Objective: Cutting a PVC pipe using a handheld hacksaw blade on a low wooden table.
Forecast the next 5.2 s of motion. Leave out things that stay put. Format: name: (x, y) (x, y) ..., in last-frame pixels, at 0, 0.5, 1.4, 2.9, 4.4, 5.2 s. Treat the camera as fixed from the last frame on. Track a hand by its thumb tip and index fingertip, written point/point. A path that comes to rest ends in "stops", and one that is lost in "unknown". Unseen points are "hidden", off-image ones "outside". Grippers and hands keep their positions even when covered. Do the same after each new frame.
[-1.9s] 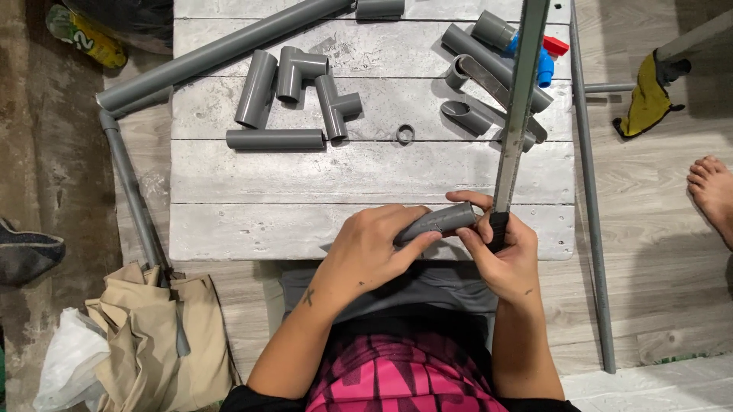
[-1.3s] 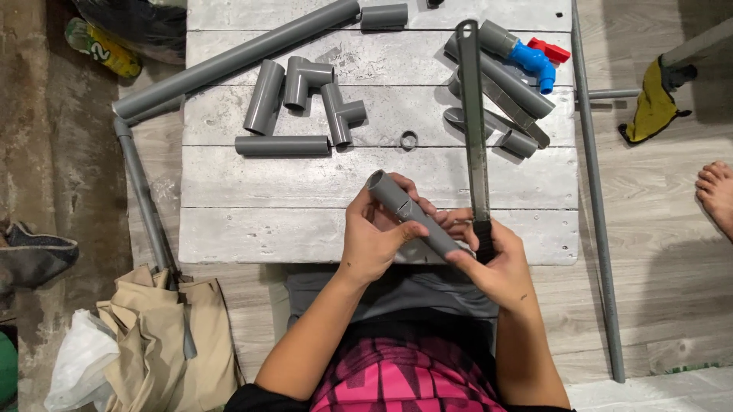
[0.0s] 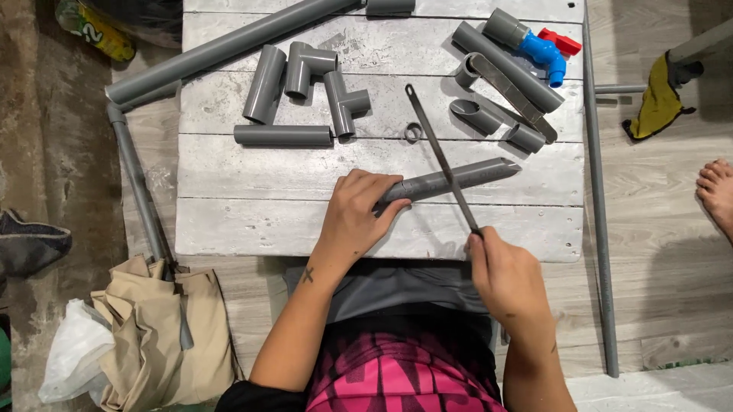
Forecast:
gray PVC pipe with slanted end: (441, 182) (448, 176) (448, 174) (448, 167) stops
hacksaw blade with taped handle: (443, 164) (424, 174) (423, 182) (425, 183) (431, 195) (415, 147)
right hand: (473, 240)/(477, 252) (443, 254)/(441, 252) (445, 260)/(453, 272) (451, 258)/(465, 271) (454, 271)/(461, 285) (435, 225)/(440, 236)

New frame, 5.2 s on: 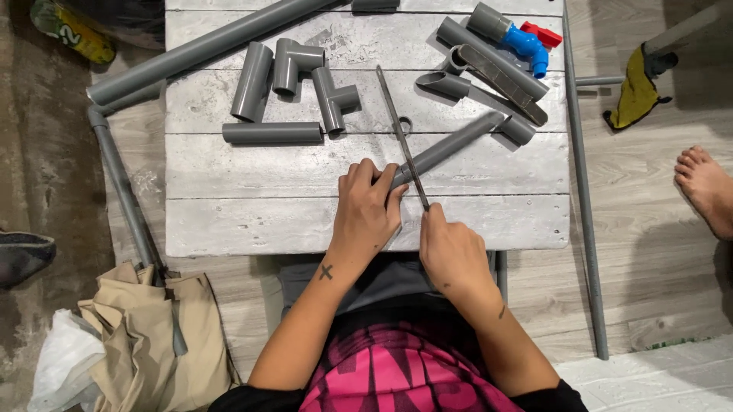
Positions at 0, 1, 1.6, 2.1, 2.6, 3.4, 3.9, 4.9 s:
hacksaw blade with taped handle: (403, 140) (403, 148) (405, 156) (399, 145) (397, 137) (487, 177) (426, 163) (419, 178)
right hand: (426, 217)/(431, 228) (432, 219)/(437, 236) (437, 230)/(442, 241) (432, 219)/(439, 232) (425, 209)/(436, 223) (497, 247)/(492, 245) (453, 234)/(458, 237) (453, 252)/(467, 269)

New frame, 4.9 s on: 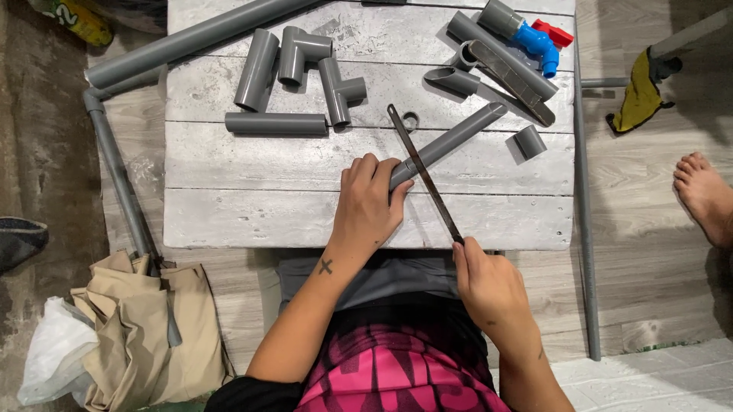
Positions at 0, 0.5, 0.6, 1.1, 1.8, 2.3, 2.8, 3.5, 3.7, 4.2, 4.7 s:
hacksaw blade with taped handle: (425, 175) (421, 165) (429, 184) (426, 179) (424, 176) (426, 178) (426, 181) (411, 142) (417, 153) (414, 147) (411, 137)
right hand: (457, 251)/(471, 268) (446, 241)/(457, 257) (453, 261)/(464, 278) (448, 253)/(460, 273) (445, 249)/(455, 270) (449, 253)/(454, 266) (446, 254)/(455, 270) (433, 216)/(436, 236) (434, 231)/(442, 247) (433, 222)/(440, 239) (433, 209)/(437, 231)

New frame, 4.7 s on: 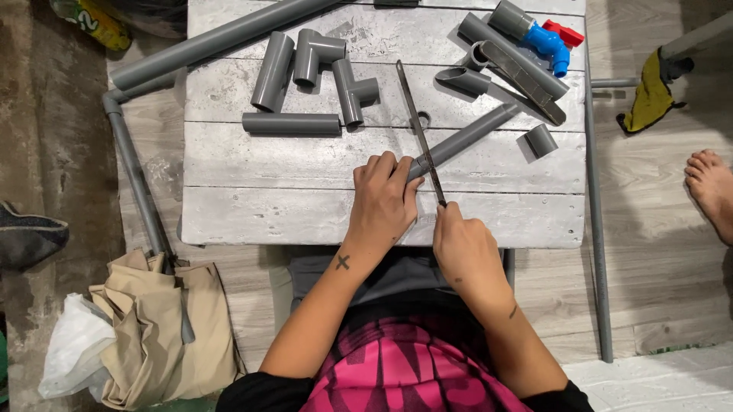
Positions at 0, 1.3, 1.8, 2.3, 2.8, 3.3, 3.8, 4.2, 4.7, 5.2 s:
hacksaw blade with taped handle: (420, 136) (435, 177) (432, 169) (433, 167) (429, 149) (428, 164) (455, 216) (471, 224) (492, 234) (521, 212)
right hand: (443, 207)/(447, 229) (453, 255)/(458, 269) (447, 249)/(455, 264) (448, 246)/(456, 266) (444, 225)/(450, 248) (450, 240)/(454, 261) (487, 297)/(491, 305) (525, 299)/(530, 318) (555, 317)/(570, 328) (578, 289)/(569, 314)

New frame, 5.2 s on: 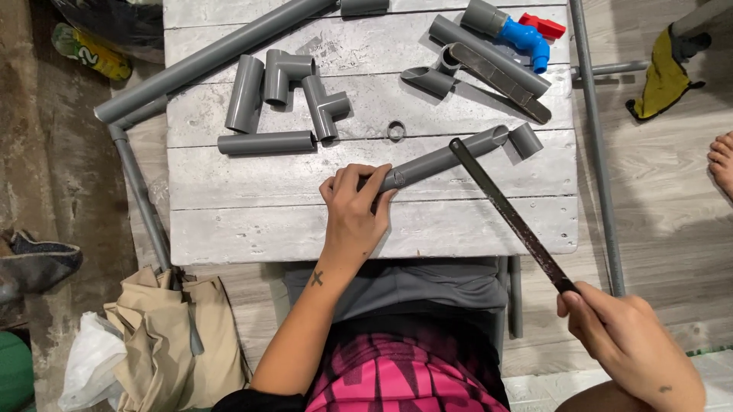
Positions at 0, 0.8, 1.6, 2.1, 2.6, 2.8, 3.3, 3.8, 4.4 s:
gray PVC pipe with slanted end: (431, 164) (433, 185) (441, 178) (438, 164) stops
hacksaw blade with taped handle: (511, 217) (491, 208) (449, 189) (417, 178) (410, 173) (410, 173) (411, 174) (413, 173) (418, 187)
left hand: (390, 189)/(389, 168) (374, 192)/(392, 168) (395, 194)/(397, 171) (403, 194)/(396, 175) (400, 195)/(396, 175) (401, 195)/(395, 174) (400, 197)/(393, 177) (404, 196)/(395, 176) (402, 198)/(396, 182)
right hand: (572, 299)/(565, 325) (542, 280)/(569, 309) (479, 267)/(480, 284) (441, 257)/(441, 264) (430, 257)/(433, 266) (431, 256)/(441, 270) (433, 256)/(447, 273) (434, 255)/(447, 274) (439, 272)/(451, 282)

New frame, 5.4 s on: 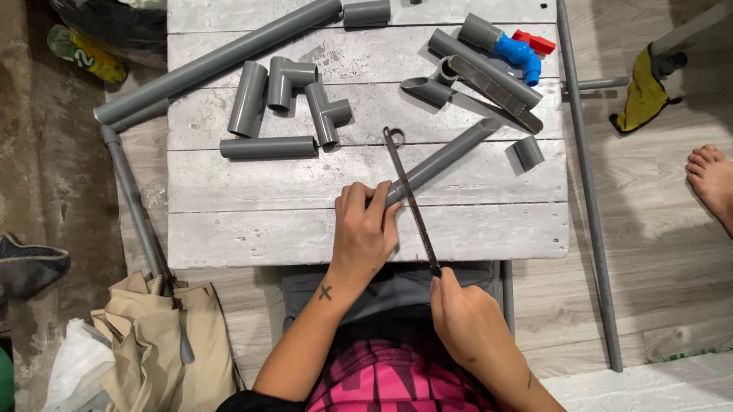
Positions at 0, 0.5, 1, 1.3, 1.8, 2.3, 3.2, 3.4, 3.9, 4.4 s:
gray PVC pipe with slanted end: (433, 166) (399, 163) (403, 147) (404, 148) (406, 155) (410, 155) (408, 152) (406, 150) (412, 153) (412, 157)
hacksaw blade with taped handle: (412, 204) (384, 201) (388, 184) (390, 185) (397, 195) (380, 162) (378, 150) (377, 149) (379, 152) (391, 167)
left hand: (392, 201)/(389, 187) (374, 203)/(364, 191) (373, 191)/(366, 169) (375, 190)/(366, 174) (374, 193)/(370, 180) (382, 193)/(371, 178) (381, 190)/(371, 177) (382, 190)/(370, 174) (384, 190)/(372, 177) (387, 192)/(373, 180)
right hand: (435, 286)/(448, 300) (420, 279)/(433, 290) (422, 261)/(434, 272) (423, 264)/(437, 273) (427, 278)/(441, 289) (408, 237)/(418, 255) (411, 227)/(419, 242) (409, 226)/(417, 242) (410, 228)/(418, 246) (417, 242)/(423, 264)

